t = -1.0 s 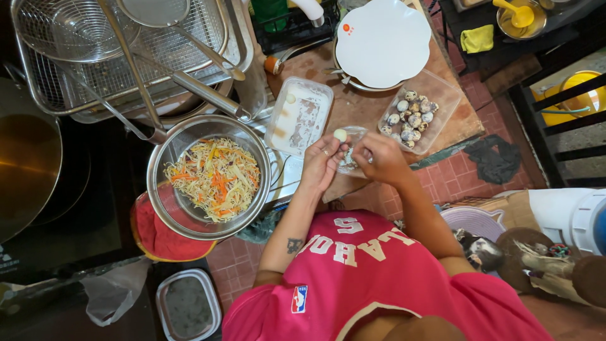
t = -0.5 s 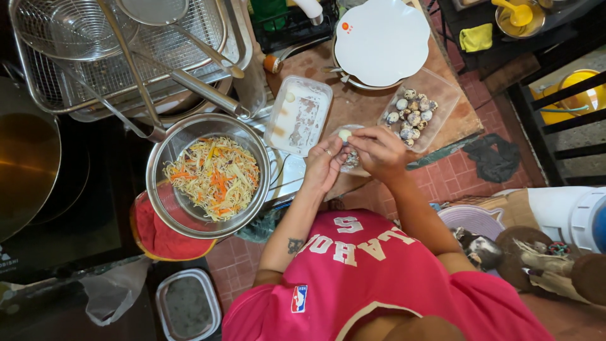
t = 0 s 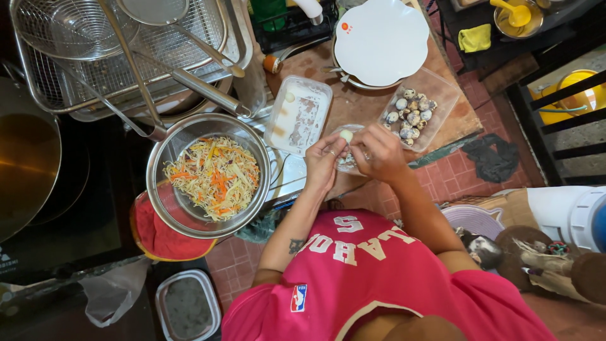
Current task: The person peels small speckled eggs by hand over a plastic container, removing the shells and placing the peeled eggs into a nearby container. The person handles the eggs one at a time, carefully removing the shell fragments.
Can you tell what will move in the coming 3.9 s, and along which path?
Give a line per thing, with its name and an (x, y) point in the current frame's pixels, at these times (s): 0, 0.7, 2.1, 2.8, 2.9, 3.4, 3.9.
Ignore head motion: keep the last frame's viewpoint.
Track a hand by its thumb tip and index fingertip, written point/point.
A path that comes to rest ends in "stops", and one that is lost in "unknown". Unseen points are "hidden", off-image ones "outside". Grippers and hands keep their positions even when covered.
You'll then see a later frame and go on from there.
left hand: (342, 142)/(343, 134) (341, 143)/(344, 131) (342, 145)/(348, 136) (344, 147)/(350, 140) (344, 146)/(350, 139) (344, 146)/(354, 143) (339, 143)/(345, 134)
right hand: (355, 144)/(356, 141) (361, 144)/(361, 131) (356, 142)/(357, 136) (357, 148)/(361, 144) (357, 148)/(362, 144) (361, 150)/(367, 147) (365, 151)/(362, 145)

